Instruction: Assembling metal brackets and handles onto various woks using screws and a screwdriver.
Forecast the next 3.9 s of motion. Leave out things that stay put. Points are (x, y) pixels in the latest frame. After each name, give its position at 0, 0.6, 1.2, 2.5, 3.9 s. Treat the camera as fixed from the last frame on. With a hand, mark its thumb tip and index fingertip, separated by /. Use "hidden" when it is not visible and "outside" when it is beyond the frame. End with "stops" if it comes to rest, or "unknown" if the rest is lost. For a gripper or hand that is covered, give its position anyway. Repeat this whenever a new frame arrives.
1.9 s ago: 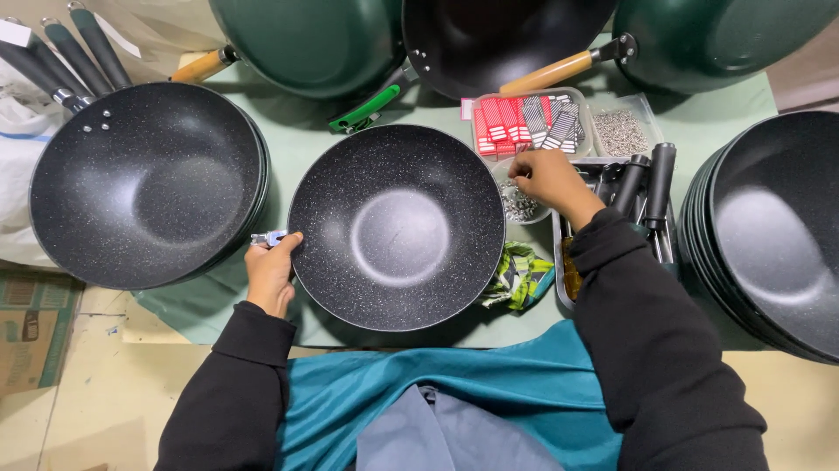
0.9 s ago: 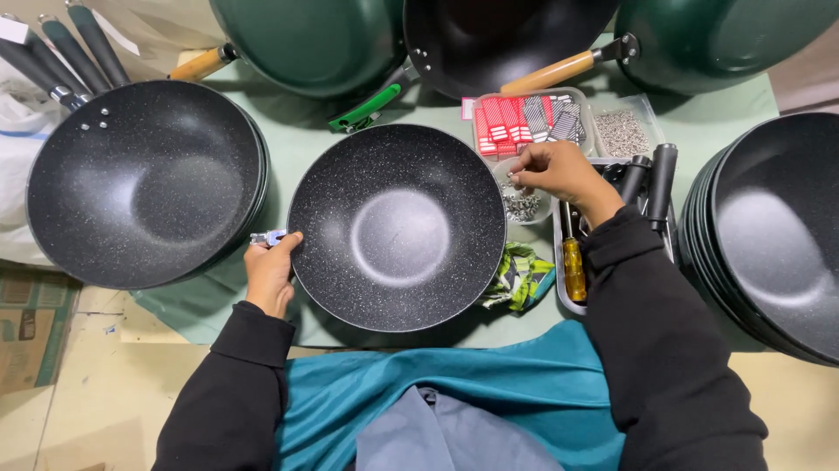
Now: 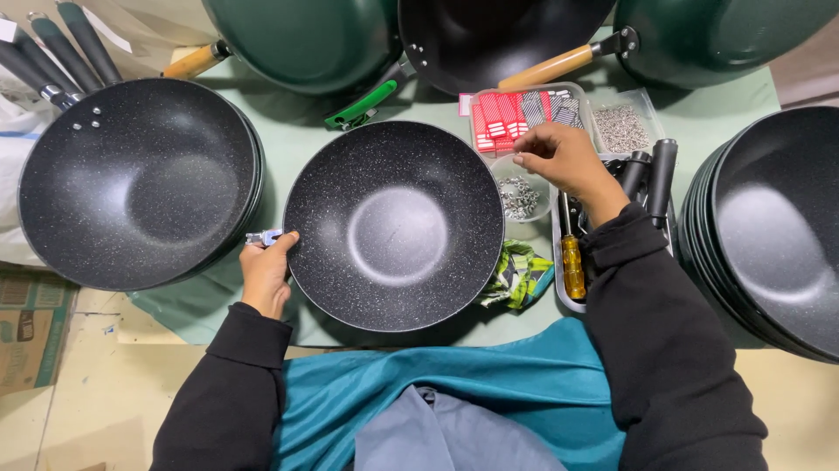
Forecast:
speckled black wok with green exterior: (393, 226) (393, 226) (393, 226) (397, 224) (410, 220)
left hand: (304, 233)/(289, 232) (301, 234)/(287, 232) (303, 234)/(288, 231) (299, 227)/(289, 232) (286, 237)/(286, 241)
right hand: (517, 160)/(515, 145) (525, 192)/(521, 195) (517, 187)/(514, 192) (500, 182)/(502, 182) (282, 259)/(280, 260)

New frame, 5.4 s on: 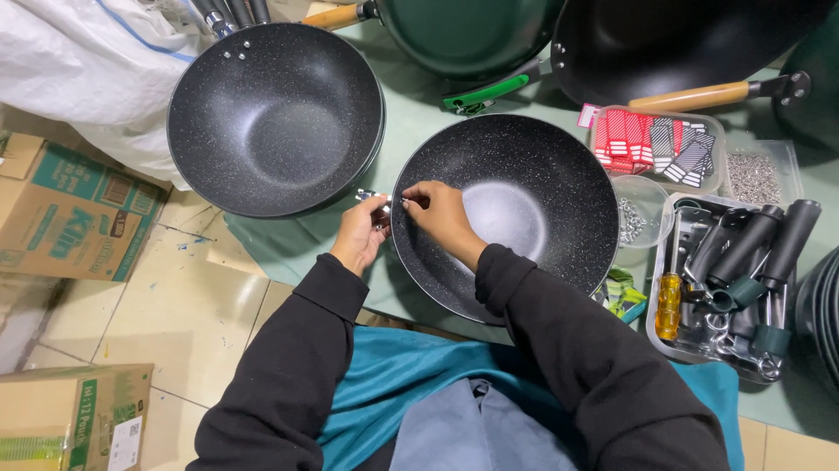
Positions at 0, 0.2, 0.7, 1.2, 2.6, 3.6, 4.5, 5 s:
left hand: (388, 195)/(386, 202) (389, 194)/(387, 202) (389, 196)/(389, 202) (390, 196)/(388, 202) (377, 226)/(388, 207) (392, 211)/(395, 193) (391, 221)/(394, 192) (394, 213)/(392, 192)
right hand: (407, 203)/(405, 196) (405, 206)/(404, 199) (405, 205)/(405, 200) (408, 208)/(403, 201) (389, 238)/(404, 200) (390, 241)/(403, 202) (390, 240)/(404, 201) (383, 237)/(406, 200)

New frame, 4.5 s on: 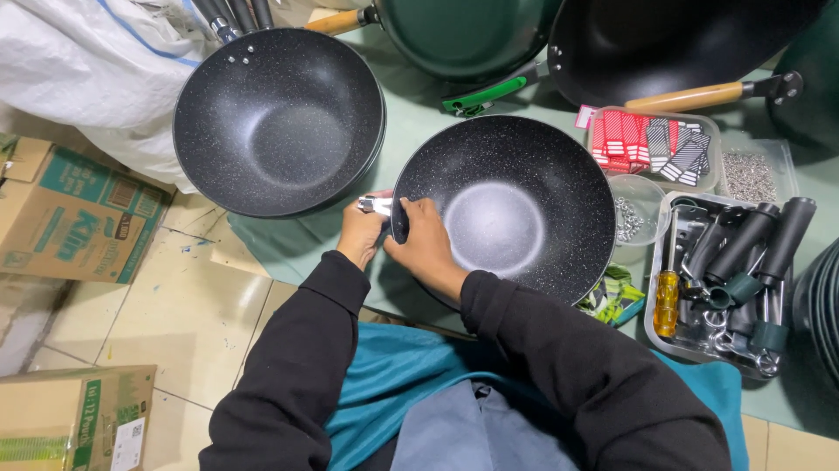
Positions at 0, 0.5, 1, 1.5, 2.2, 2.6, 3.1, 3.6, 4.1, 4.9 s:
left hand: (392, 222)/(394, 193) (394, 213)/(393, 192) (391, 213)/(393, 188) (394, 209)/(394, 192) (393, 213)/(395, 192) (392, 209)/(392, 193) (393, 213)/(395, 194) (397, 212)/(395, 195) (401, 200)/(396, 195) (396, 213)/(392, 195)

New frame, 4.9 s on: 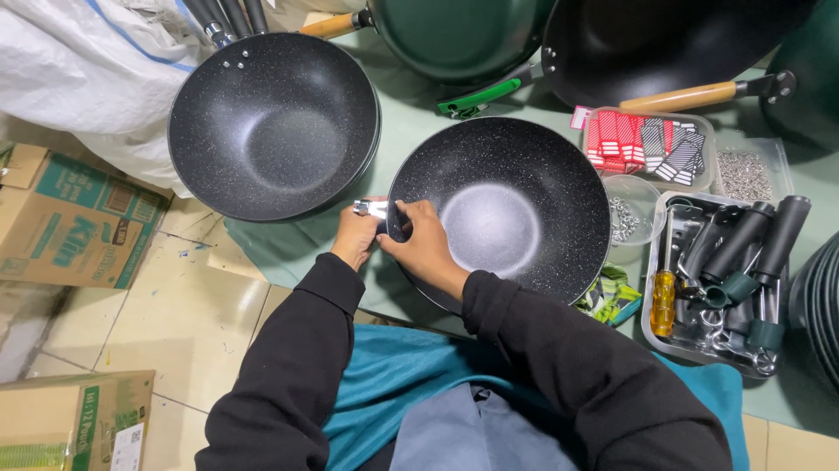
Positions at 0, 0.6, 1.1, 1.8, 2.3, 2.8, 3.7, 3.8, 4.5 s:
right hand: (380, 239)/(399, 203) (400, 217)/(400, 203) (402, 221)/(398, 204) (403, 222)/(398, 204) (404, 221)/(398, 204) (404, 221)/(398, 205) (392, 225)/(397, 206) (374, 253)/(395, 208) (392, 258)/(397, 195)

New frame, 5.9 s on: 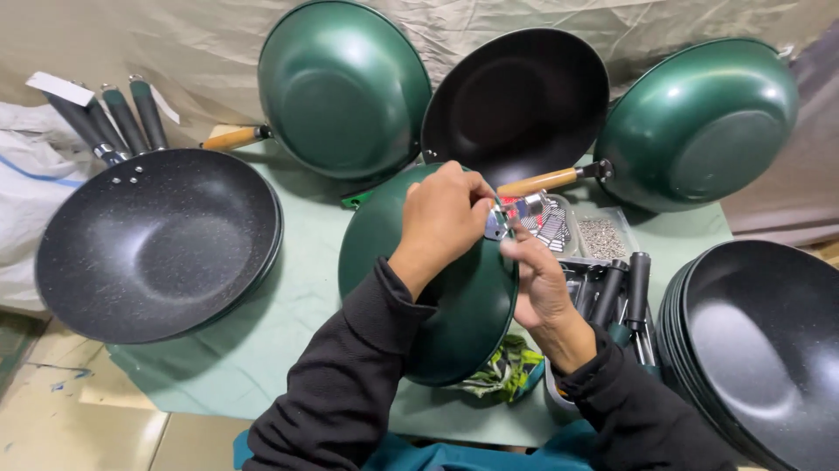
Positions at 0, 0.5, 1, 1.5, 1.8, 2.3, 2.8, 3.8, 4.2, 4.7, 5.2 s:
speckled black wok with green exterior: (427, 275) (437, 283) (435, 287) stops
shiny metal handle bracket: (509, 216) (527, 238) (524, 244) stops
left hand: (488, 204)/(487, 204) (505, 221)/(509, 223) (506, 226)/(506, 227) stops
right hand: (503, 250)/(503, 227) (516, 246)/(514, 250) (511, 247)/(507, 250) (512, 248)/(511, 250) (514, 245)/(511, 248) (513, 252)/(509, 255) stops

